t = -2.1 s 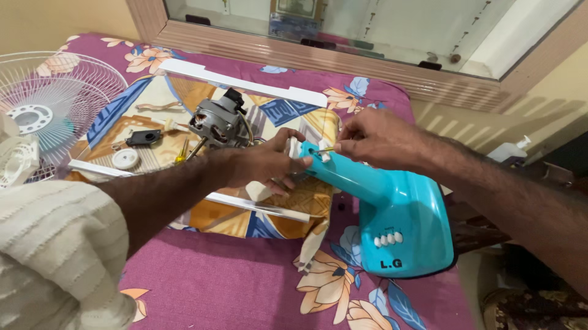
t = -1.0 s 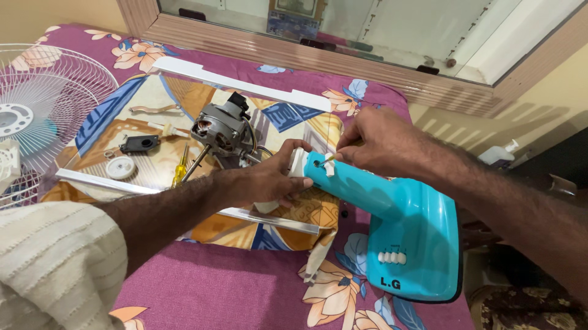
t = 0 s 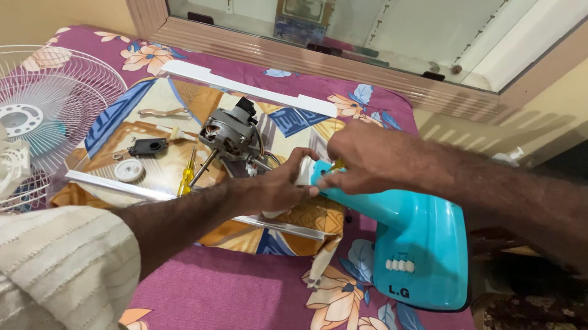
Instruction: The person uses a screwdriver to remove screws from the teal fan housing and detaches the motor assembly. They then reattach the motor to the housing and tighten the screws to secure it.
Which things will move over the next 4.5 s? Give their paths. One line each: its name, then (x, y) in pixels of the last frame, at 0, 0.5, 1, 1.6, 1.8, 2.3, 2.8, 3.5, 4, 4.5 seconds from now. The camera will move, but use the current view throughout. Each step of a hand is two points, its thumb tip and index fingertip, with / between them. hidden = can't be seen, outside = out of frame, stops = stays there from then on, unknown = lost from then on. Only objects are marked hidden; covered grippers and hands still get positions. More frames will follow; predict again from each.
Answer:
teal fan base housing: (404, 231) (406, 230) (398, 221) (393, 217) stops
small yellow screwdriver: (338, 164) (345, 160) (329, 150) (325, 143) (324, 147) (322, 148) (323, 144) (321, 142) (324, 146) (330, 141)
white plastic neck joint of the motor assembly: (305, 171) (303, 170) (297, 163) (291, 160) stops
left hand: (317, 192)/(315, 159) (316, 190)/(314, 159) (311, 181)/(306, 153) stops
right hand: (334, 183)/(348, 164) (322, 175)/(332, 145) (323, 140)/(336, 132) (325, 149)/(300, 132) (322, 144)/(330, 138) (320, 148)/(320, 131) (321, 148)/(298, 127) (317, 140)/(315, 134) (325, 150)/(296, 138) (318, 151)/(310, 141)

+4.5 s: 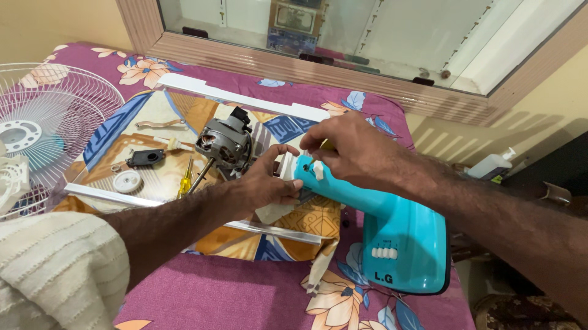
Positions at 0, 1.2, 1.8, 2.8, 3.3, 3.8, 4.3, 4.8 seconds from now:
teal fan base housing: (389, 218) (391, 222) (389, 215) (390, 206) (386, 211) (391, 215) (393, 212) (396, 208)
small yellow screwdriver: (323, 147) (337, 141) (319, 109) (317, 179) (372, 154) (357, 155) (343, 148) (338, 150)
white plastic neck joint of the motor assembly: (288, 167) (287, 169) (296, 164) (301, 158) (300, 155) (298, 157) (299, 153) (294, 154)
left hand: (303, 184)/(298, 157) (302, 183)/(303, 171) (308, 176)/(293, 155) (293, 173)/(298, 145) (302, 180)/(300, 139) (299, 180)/(303, 143) (295, 176)/(307, 142) (290, 181)/(304, 142)
right hand: (312, 157)/(305, 147) (312, 184)/(323, 151) (319, 155)/(329, 134) (288, 203)/(302, 195) (352, 150)/(368, 175) (326, 195)/(338, 149) (335, 192)/(340, 156) (333, 193)/(341, 159)

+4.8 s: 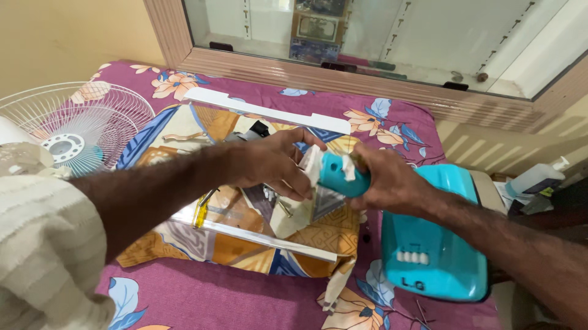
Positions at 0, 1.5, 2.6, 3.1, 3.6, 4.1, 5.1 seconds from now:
teal fan base housing: (421, 224) (406, 214) (406, 213) (404, 214) (403, 213) (403, 212) (415, 218)
small yellow screwdriver: (358, 160) (364, 148) (357, 139) (357, 141) (366, 133) (365, 142) (366, 152)
left hand: (306, 193)/(322, 152) (315, 191)/(331, 153) (302, 198)/(321, 159) (300, 197)/(318, 158) (300, 195)/(317, 158) (298, 197)/(316, 160) (298, 189)/(312, 146)
right hand: (353, 205)/(361, 170) (365, 161)/(362, 154) (334, 176)/(339, 150) (330, 172)/(342, 162) (332, 158)/(362, 154) (347, 166)/(361, 153) (358, 198)/(363, 159)

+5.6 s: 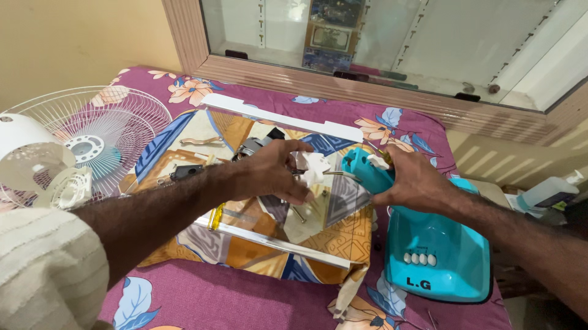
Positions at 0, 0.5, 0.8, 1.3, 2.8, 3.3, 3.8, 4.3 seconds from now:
teal fan base housing: (427, 229) (427, 230) (427, 232) (426, 230) (416, 234) (416, 229) stops
small yellow screwdriver: (385, 157) (383, 158) (384, 159) (380, 158) (374, 158) (370, 155) stops
white plastic neck joint of the motor assembly: (312, 168) (317, 168) (321, 176) (327, 172) (321, 158) (311, 160) (310, 156) (313, 148)
left hand: (309, 196)/(310, 152) (325, 147)/(309, 168) (331, 139)/(309, 175) (334, 165)/(325, 154) (320, 167)/(305, 140) (309, 178)/(310, 144) (314, 173)/(300, 141) (319, 151)/(308, 140)

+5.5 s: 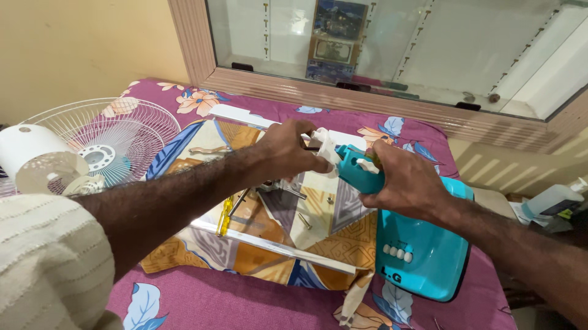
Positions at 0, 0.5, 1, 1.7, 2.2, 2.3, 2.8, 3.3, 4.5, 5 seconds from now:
small yellow screwdriver: (373, 158) (392, 148) (397, 146) (397, 140) (382, 150) (381, 150) (392, 150) (381, 152) (359, 158) (353, 156)
white plastic neck joint of the motor assembly: (324, 150) (319, 163) (317, 164) (317, 155) (313, 145) (314, 146) (317, 141) (326, 149) (313, 141) (311, 152)
left hand: (325, 171)/(315, 148) (319, 179)/(320, 160) (320, 174)/(317, 151) (322, 156)/(309, 158) (316, 141)/(293, 145) (319, 141)/(301, 147) (322, 138)/(311, 145) (331, 143)/(313, 157) (324, 148)/(305, 153) (318, 158)/(311, 148)
right hand: (364, 199)/(376, 165) (370, 196)/(391, 160) (375, 190)/(397, 157) (376, 185)/(399, 151) (369, 197)/(379, 157) (368, 199)/(381, 163) (374, 196)/(389, 158) (365, 198)/(380, 162) (348, 204)/(371, 168) (351, 203)/(364, 167)

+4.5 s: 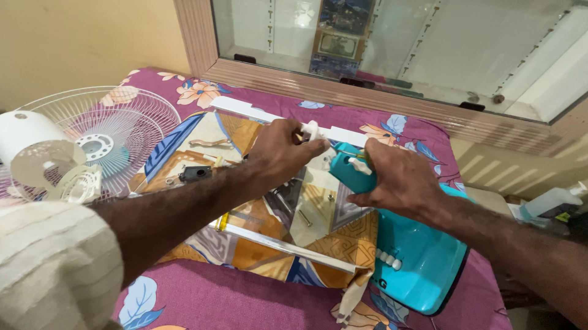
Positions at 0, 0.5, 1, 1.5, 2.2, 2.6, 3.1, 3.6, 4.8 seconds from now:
teal fan base housing: (413, 238) (411, 231) (417, 231) (416, 237) (419, 239) (418, 241) (418, 238) (416, 238) (431, 213)
small yellow screwdriver: (361, 156) (356, 153) (393, 149) (381, 155) (380, 163) (383, 161) (386, 158) (391, 165) (379, 135)
white plastic neck joint of the motor assembly: (315, 138) (313, 149) (340, 164) (328, 160) (322, 175) (321, 167) (334, 163) (330, 164) (312, 149)
left hand: (327, 144)/(307, 149) (320, 155)/(313, 144) (339, 177)/(330, 148) (334, 161)/(323, 159) (327, 162)/(301, 168) (326, 149)/(305, 168) (333, 170)/(330, 161) (322, 177)/(326, 153) (307, 147)/(301, 153)
right hand: (349, 202)/(373, 166) (352, 201)/(366, 165) (379, 201)/(375, 153) (357, 207)/(370, 155) (360, 210)/(368, 163) (356, 214)/(371, 176) (363, 207)/(380, 162) (369, 218)/(372, 170) (367, 189)/(375, 149)

